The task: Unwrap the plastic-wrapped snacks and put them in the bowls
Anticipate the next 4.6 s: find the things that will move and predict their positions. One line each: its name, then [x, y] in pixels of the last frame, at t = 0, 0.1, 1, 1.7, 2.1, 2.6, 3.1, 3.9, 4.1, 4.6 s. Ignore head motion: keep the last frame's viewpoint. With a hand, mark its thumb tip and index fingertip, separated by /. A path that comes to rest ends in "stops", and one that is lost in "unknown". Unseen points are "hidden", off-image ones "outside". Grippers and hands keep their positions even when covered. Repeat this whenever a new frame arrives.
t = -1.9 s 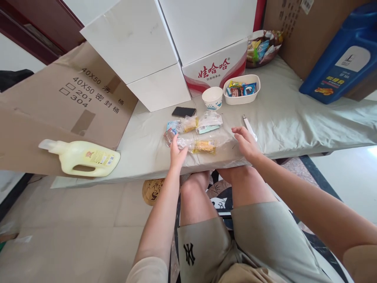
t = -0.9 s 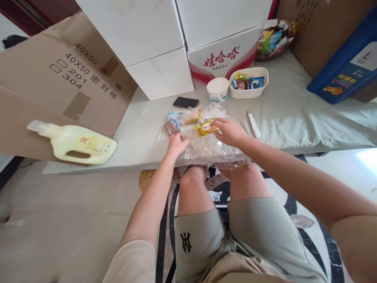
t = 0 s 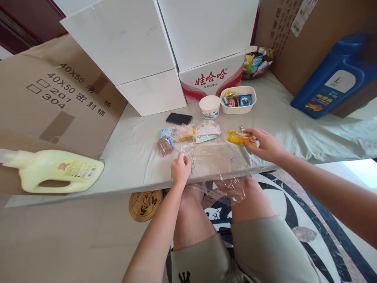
yellow snack packet: [239, 138] [236, 141] [238, 93] [241, 101] stops
clear plastic wrap: [215, 169] [215, 169] [212, 167] [210, 169] [202, 165] [206, 162] [205, 168] [216, 169] [223, 185] [217, 158]
left hand: [186, 157]/[186, 158] [187, 158]/[187, 158] [186, 159]/[187, 160] [186, 155]/[183, 153] [180, 160]/[179, 156] [192, 161]/[194, 157] [191, 160]/[191, 152] [190, 154]/[187, 154] [194, 152]/[191, 154] [190, 137]/[202, 142]
right hand: [245, 144]/[241, 135] [242, 144]/[238, 136] [245, 93]/[247, 86] [220, 166]/[214, 153] [220, 165]/[214, 153] [221, 165]/[216, 152] [221, 167]/[217, 158] [242, 157]/[248, 162] [241, 175]/[243, 173] [212, 163]/[217, 166]

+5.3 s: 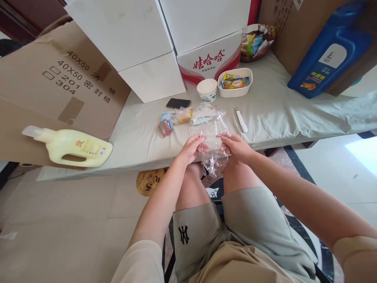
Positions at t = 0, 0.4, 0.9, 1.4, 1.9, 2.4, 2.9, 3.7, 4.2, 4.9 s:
clear plastic wrap: [213, 145] [210, 146] [210, 153] [203, 153] [209, 146] [209, 147] [221, 146] [207, 80] hidden hidden
green and white snack packets: [203, 116] [203, 116] [203, 116] [203, 116] [203, 116] [203, 116] [203, 116] [203, 116] [203, 116] [206, 127]
clear plastic wrap: [203, 112] [203, 112] [203, 112] [203, 112] [203, 112] [203, 112] [203, 112] [203, 112] [203, 112] [206, 126]
left hand: [207, 138]/[208, 140] [202, 145]/[203, 142] [195, 139]/[196, 145] [200, 146]/[195, 135] [202, 141]/[202, 141] [188, 142]/[188, 143] [223, 149]/[219, 140] [194, 134]/[194, 137] [195, 135]/[195, 138] [196, 135]/[196, 139]
right hand: [216, 136]/[217, 138] [220, 140]/[217, 136] [224, 144]/[221, 146] [211, 147]/[212, 138] [215, 144]/[216, 145] [226, 138]/[220, 143] [225, 146]/[223, 140] [208, 86]/[209, 83] [197, 87]/[205, 89] [209, 139]/[208, 126]

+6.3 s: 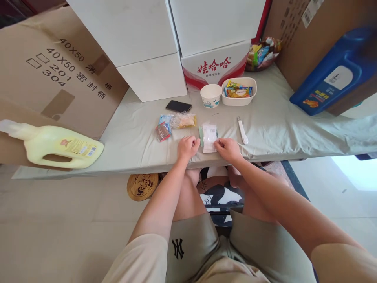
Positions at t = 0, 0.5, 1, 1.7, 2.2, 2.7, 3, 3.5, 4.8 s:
green and white snack packets: [209, 138] [208, 135] [208, 138] [210, 138] [214, 138] [208, 129] [206, 128] [207, 132] [216, 135]
clear plastic wrap: [209, 137] [208, 135] [208, 137] [210, 137] [214, 138] [208, 129] [206, 128] [209, 132] [219, 132]
left hand: [198, 140]/[194, 147] [197, 135]/[193, 128] [205, 132]/[207, 125] [208, 136]/[207, 135] [214, 143]/[213, 137] [208, 129]/[206, 129] [209, 126]/[193, 117] [205, 133]/[205, 126] [212, 130]/[200, 121]
right hand: [216, 143]/[216, 149] [211, 138]/[209, 142] [211, 139]/[212, 141] [221, 135]/[219, 127] [218, 134]/[215, 134] [214, 140]/[208, 132] [214, 140]/[206, 133] [243, 135]/[246, 133] [242, 130]/[241, 122]

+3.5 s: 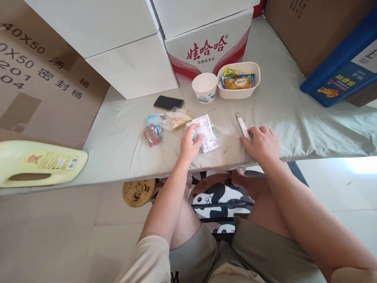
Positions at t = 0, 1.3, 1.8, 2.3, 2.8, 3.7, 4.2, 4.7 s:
green and white snack packets: [203, 133] [213, 137] [215, 144] [210, 146] [209, 147] [247, 120] [239, 73] [239, 73]
clear plastic wrap: [204, 133] [217, 134] [207, 142] [214, 140] [212, 139] [211, 135] [221, 136] [201, 145]
left hand: [200, 135]/[200, 127] [208, 133]/[193, 122] [185, 134]/[184, 134] [192, 143]/[187, 141] [196, 140]/[194, 145] [190, 134]/[191, 136] [192, 131]/[192, 136] [167, 131]/[170, 131]
right hand: [245, 135]/[248, 132] [245, 130]/[243, 120] [251, 128]/[247, 120] [218, 165]/[214, 165] [215, 156]/[210, 143] [244, 125]/[241, 123] [231, 95]/[228, 89] [214, 160]/[205, 152]

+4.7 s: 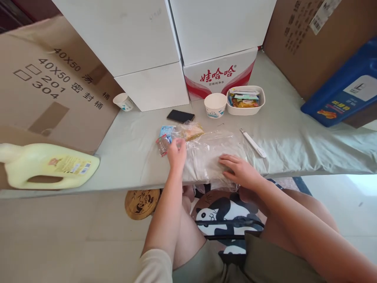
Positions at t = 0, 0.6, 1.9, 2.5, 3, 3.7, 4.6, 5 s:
clear plastic wrap: [212, 156] [216, 163] [224, 150] [220, 159] [228, 171] [224, 146] [218, 152] [219, 151]
left hand: [181, 141]/[183, 141] [204, 177]/[209, 168] [193, 142]/[191, 146] [192, 154]/[191, 154] [204, 156]/[201, 154] [212, 145]/[211, 145] [206, 147]/[201, 137] [209, 147]/[209, 146]
right hand: [225, 171]/[216, 162] [237, 185]/[228, 181] [266, 149]/[264, 151] [249, 156]/[242, 141] [228, 164]/[224, 146] [231, 149]/[224, 146] [221, 153]/[219, 144] [224, 148]/[221, 146]

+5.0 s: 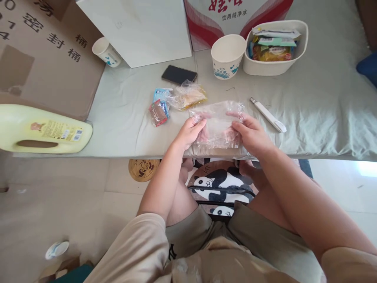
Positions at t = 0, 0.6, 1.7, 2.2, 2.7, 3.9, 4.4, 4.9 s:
clear plastic wrap: [219, 126] [211, 128] [221, 97] [254, 9] hidden [234, 47] hidden hidden
plastic-wrapped pale yellow snack: [188, 97] [188, 97] [188, 97] [188, 97] [188, 97] [216, 119] [216, 115] [220, 118]
left hand: [208, 120]/[209, 119] [201, 117]/[198, 122] [210, 107]/[199, 107] [219, 42]/[219, 41] unknown
right hand: [226, 123]/[223, 119] [229, 118]/[230, 127] [232, 112]/[226, 110] [218, 118]/[212, 117] [212, 127]/[204, 126] [228, 108]/[226, 107] [221, 109]/[221, 110] [217, 123]/[222, 110]

